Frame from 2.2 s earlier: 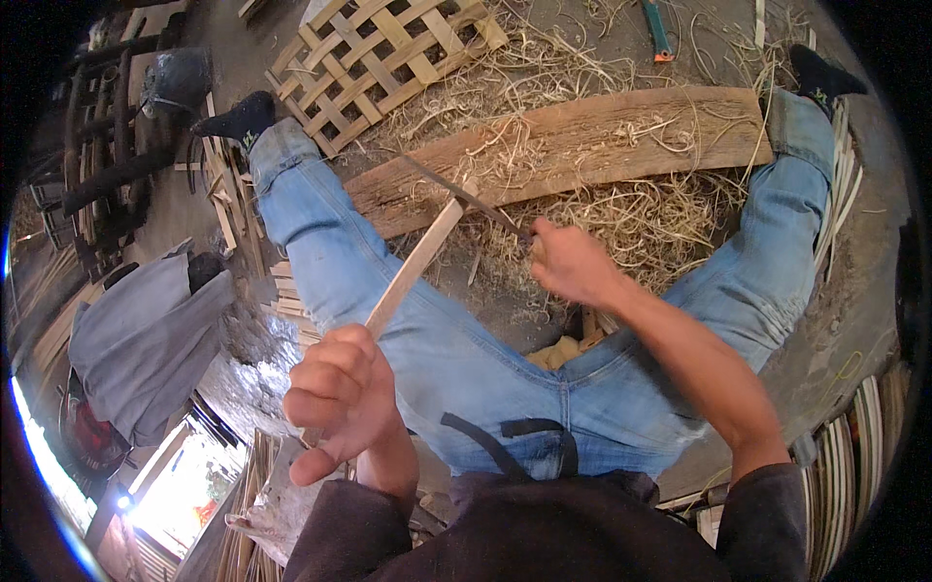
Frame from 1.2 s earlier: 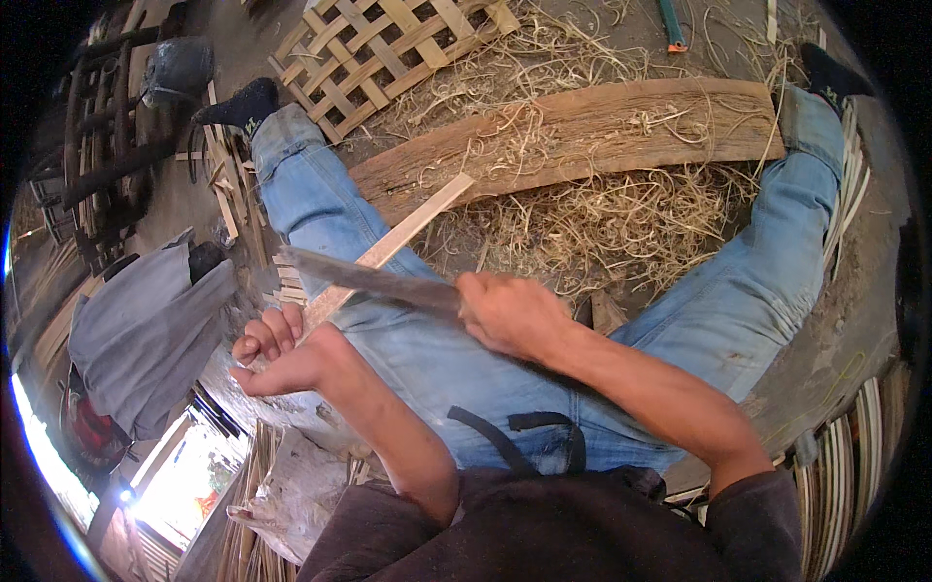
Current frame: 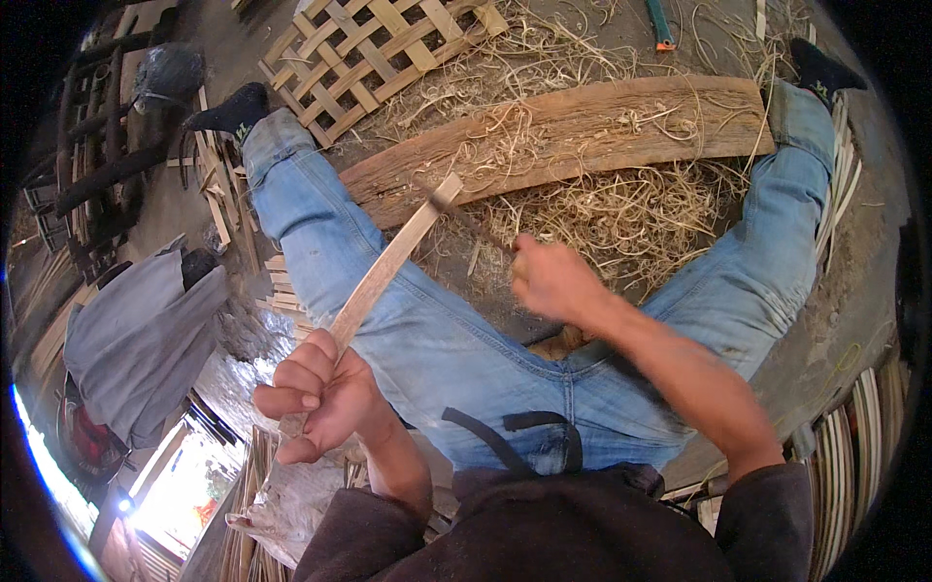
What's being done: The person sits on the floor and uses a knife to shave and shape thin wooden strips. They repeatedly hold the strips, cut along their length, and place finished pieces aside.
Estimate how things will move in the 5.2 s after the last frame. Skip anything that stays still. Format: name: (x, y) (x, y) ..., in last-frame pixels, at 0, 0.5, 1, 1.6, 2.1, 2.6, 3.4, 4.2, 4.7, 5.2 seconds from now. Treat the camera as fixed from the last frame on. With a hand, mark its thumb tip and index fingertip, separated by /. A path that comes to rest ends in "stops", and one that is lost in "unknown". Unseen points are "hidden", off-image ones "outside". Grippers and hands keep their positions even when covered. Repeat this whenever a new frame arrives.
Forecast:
flat bamboo strip: (373, 287) (373, 291) (369, 291) (374, 293) (337, 326) (356, 299) (459, 271) (395, 277) (380, 278) (373, 295)
long knife with wooden handle: (492, 239) (498, 216) (503, 228) (491, 224) (498, 225) (490, 243) (605, 184) (674, 172) (479, 311) (531, 252)
left hand: (280, 470)/(300, 403) (284, 483)/(303, 406) (287, 404)/(331, 339) (301, 407)/(343, 339) (265, 445)/(297, 382) (275, 398)/(316, 339) (335, 359)/(366, 298) (245, 296)/(226, 279) (312, 305)/(289, 308) (315, 334)/(284, 335)
right hand: (517, 277)/(523, 255) (532, 264)/(535, 241) (532, 267)/(536, 243) (531, 266)/(539, 246) (521, 276)/(532, 253) (520, 279)/(527, 261) (534, 196)/(548, 193) (572, 255)/(618, 209) (498, 377)/(512, 324) (569, 318)/(572, 278)

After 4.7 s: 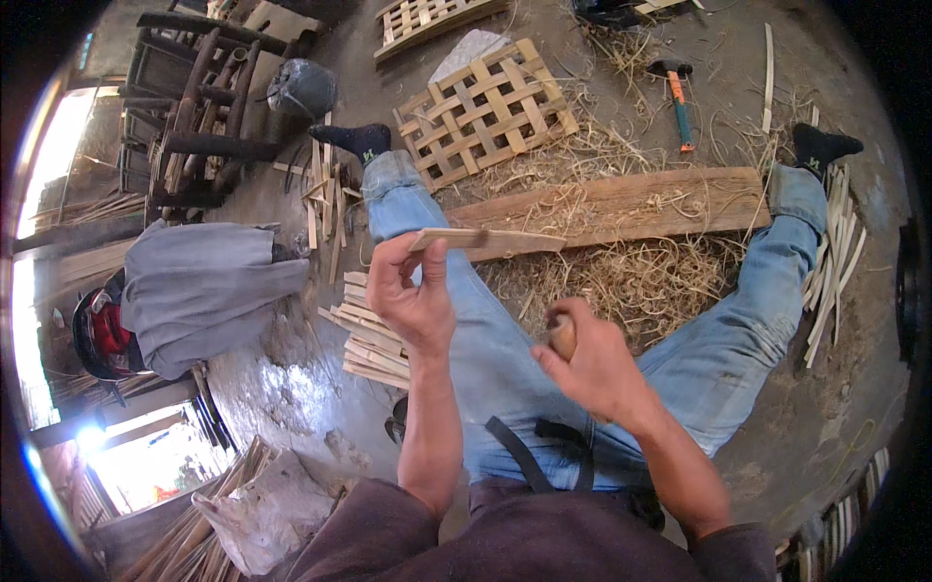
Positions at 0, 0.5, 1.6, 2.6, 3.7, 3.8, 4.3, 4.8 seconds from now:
flat bamboo strip: (488, 239) (481, 247) (519, 252) (505, 266) (480, 262) (481, 254) (476, 262) (486, 260)
long knife with wooden handle: (536, 298) (576, 278) (488, 304) (499, 323) (548, 293) (568, 280) (535, 292) (525, 308)
left hand: (440, 242)/(420, 243) (434, 262)/(408, 259) (456, 287)/(422, 260) (456, 308)/(409, 290) (407, 303)/(369, 292) (406, 299)/(367, 287) (391, 304)/(374, 292) (397, 303)/(380, 297)
right hand: (541, 351)/(557, 314) (598, 330)/(603, 303) (518, 384)/(532, 345) (531, 394)/(539, 358) (566, 325)/(576, 309) (572, 317)/(582, 303) (538, 356)/(558, 321) (549, 342)/(552, 320)

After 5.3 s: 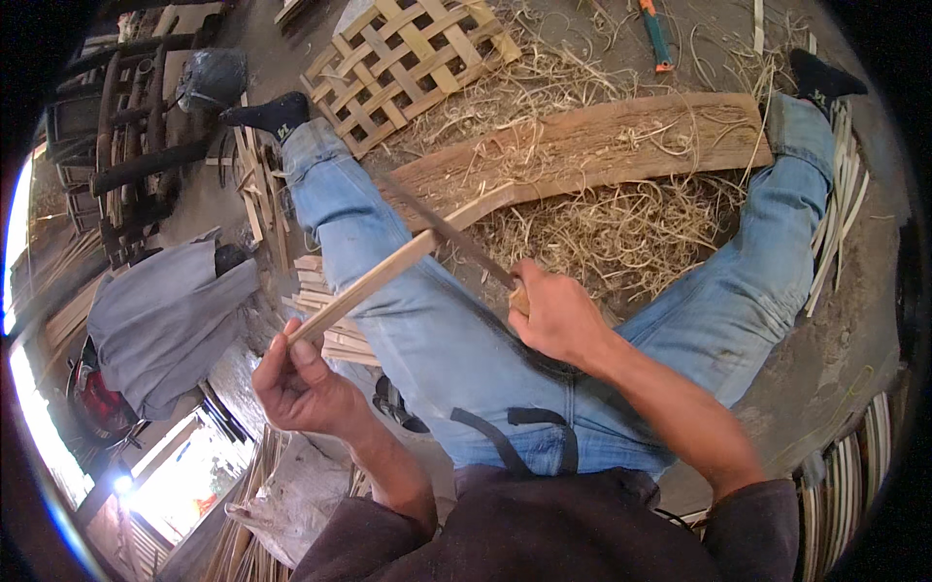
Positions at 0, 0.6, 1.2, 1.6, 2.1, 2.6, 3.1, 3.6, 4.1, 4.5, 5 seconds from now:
flat bamboo strip: (400, 259) (399, 267) (393, 264) (396, 260) (393, 259) (393, 262) (393, 255) (387, 255) (381, 231) (385, 221) (377, 226)
long knife with wooden handle: (481, 259) (537, 227) (510, 250) (451, 287) (452, 282) (506, 237) (527, 215) (503, 249) (546, 202) (393, 308) (541, 206)
left hand: (292, 341)/(277, 336) (291, 353)/(278, 347) (315, 345)/(279, 325) (310, 342)/(280, 333) (296, 340)/(274, 335) (292, 346)/(272, 338) (288, 344)/(270, 335) (289, 338)/(265, 310) (255, 300)/(245, 278) (255, 291)/(248, 270) (255, 294)/(251, 278)
right hand: (524, 296)/(533, 266) (556, 274)/(568, 256) (526, 300)/(538, 278) (474, 353)/(485, 329) (493, 348)/(501, 324) (535, 294)/(545, 275) (549, 265)/(564, 248) (535, 293)/(546, 270) (565, 250)/(579, 240) (457, 339)/(469, 319) (555, 261)/(568, 245)

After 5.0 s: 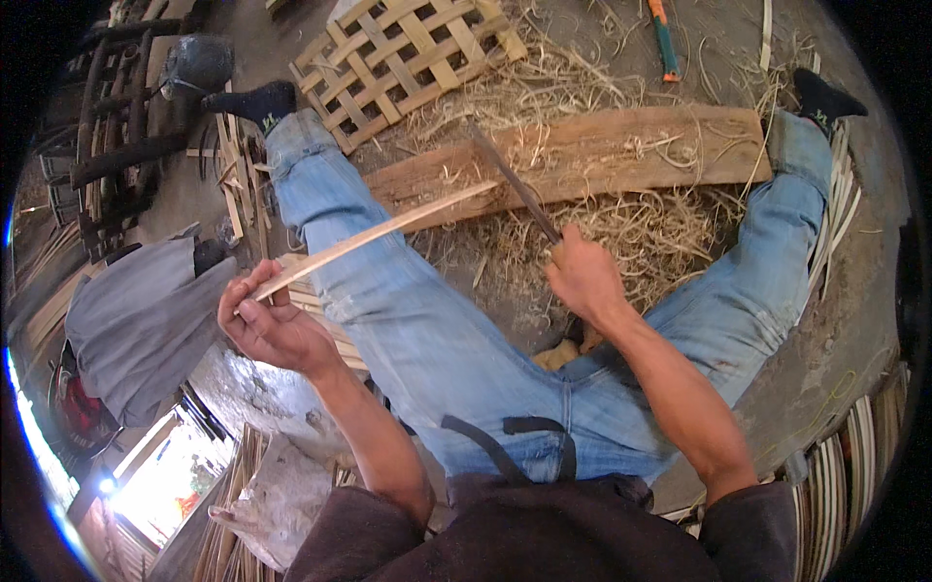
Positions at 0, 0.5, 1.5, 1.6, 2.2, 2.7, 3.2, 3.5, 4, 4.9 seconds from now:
flat bamboo strip: (370, 234) (372, 235) (359, 255) (364, 244) (352, 241) (355, 236) (364, 252) (365, 250) (364, 244) (353, 235)
long knife with wooden handle: (536, 212) (500, 229) (504, 235) (495, 236) (426, 258) (512, 207) (483, 253) (368, 344) (459, 258) (510, 215)
left hand: (241, 308)/(236, 290) (247, 304)/(241, 292) (280, 319)/(252, 276) (273, 318)/(266, 281) (259, 302)/(267, 294) (251, 304)/(260, 296) (273, 335)/(264, 307) (278, 335)/(264, 308) (263, 327)/(261, 306) (243, 311)/(255, 305)
right hand: (549, 269)/(562, 253) (515, 285)/(524, 266) (533, 290)/(548, 267) (513, 302)/(530, 279) (468, 321)/(478, 286) (532, 255)/(543, 233) (498, 310)/(515, 293) (434, 386)/(443, 358) (498, 304)/(511, 281) (516, 263)/(531, 247)

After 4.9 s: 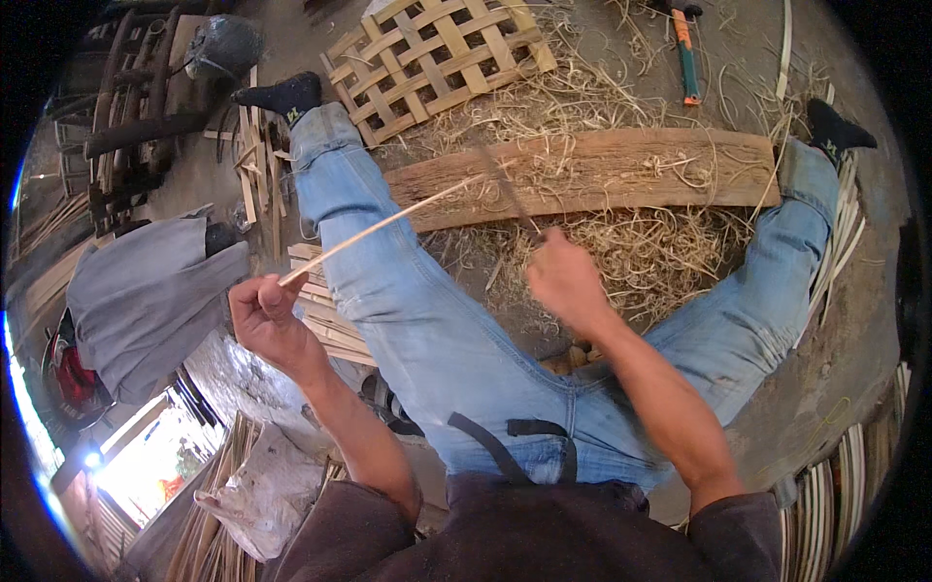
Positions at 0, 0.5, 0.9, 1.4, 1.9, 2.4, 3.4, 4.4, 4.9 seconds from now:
flat bamboo strip: (379, 226) (399, 225) (395, 219) (391, 252) (396, 252) (403, 264) (461, 325) (501, 386) (537, 343)
long knife with wooden handle: (529, 221) (507, 227) (547, 197) (506, 245) (455, 268) (523, 241) (511, 299) (666, 279) (651, 183)
left hand: (261, 291)/(271, 288) (284, 307)/(283, 298) (273, 295)/(275, 291) (324, 326)/(304, 304) (297, 306)/(304, 319) (304, 326)/(316, 338) (473, 309)/(490, 316) (498, 378)/(530, 394) (491, 389)/(515, 395)
right hand: (531, 268)/(547, 254) (543, 267)/(552, 245) (564, 252)/(573, 230) (529, 291)/(542, 271) (480, 320)/(490, 301) (541, 293)/(553, 275) (562, 322)/(563, 308) (646, 311)/(663, 285) (587, 242)/(608, 219)

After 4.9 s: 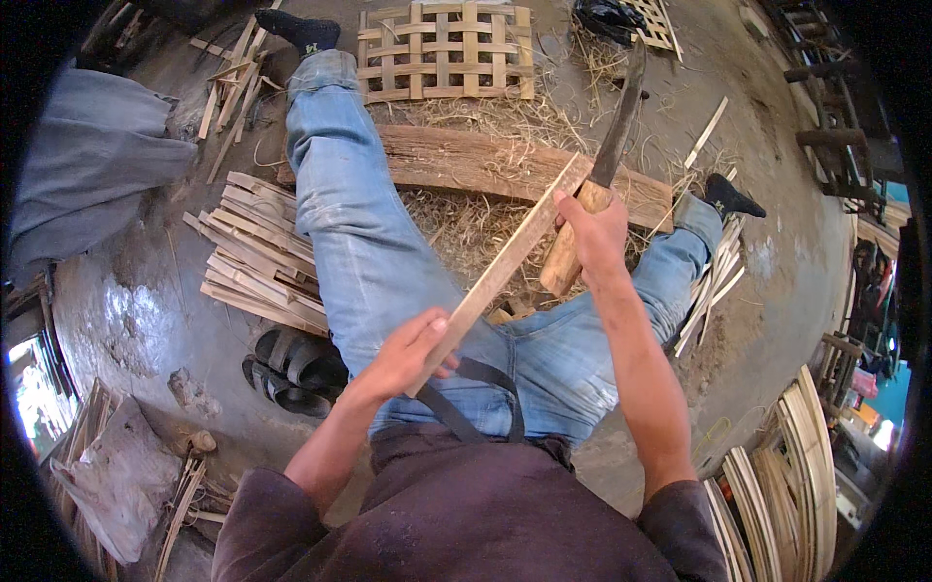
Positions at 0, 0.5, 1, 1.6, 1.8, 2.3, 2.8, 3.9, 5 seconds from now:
flat bamboo strip: (495, 274) (483, 247) (471, 288) (488, 251) (486, 230) (488, 241) (521, 284) (474, 318) (459, 323)
long knife with wooden handle: (604, 167) (512, 291) (541, 244) (496, 281) (572, 218) (490, 303) (612, 224) (525, 297) (525, 298)
left hand: (444, 316)/(456, 335) (443, 291)/(448, 307) (433, 333)/(434, 351) (439, 324)/(446, 322) (433, 318)/(437, 304) (438, 317)/(441, 344) (455, 348)/(455, 365) (467, 337)/(474, 335) (454, 336)/(452, 339)
right hand: (553, 196)/(566, 190) (546, 322)/(552, 305) (587, 267)/(593, 257) (553, 281)/(563, 263) (574, 255)/(582, 243) (542, 307)/(545, 294) (563, 240)/(577, 231) (556, 327)/(559, 321) (565, 329)/(569, 322)

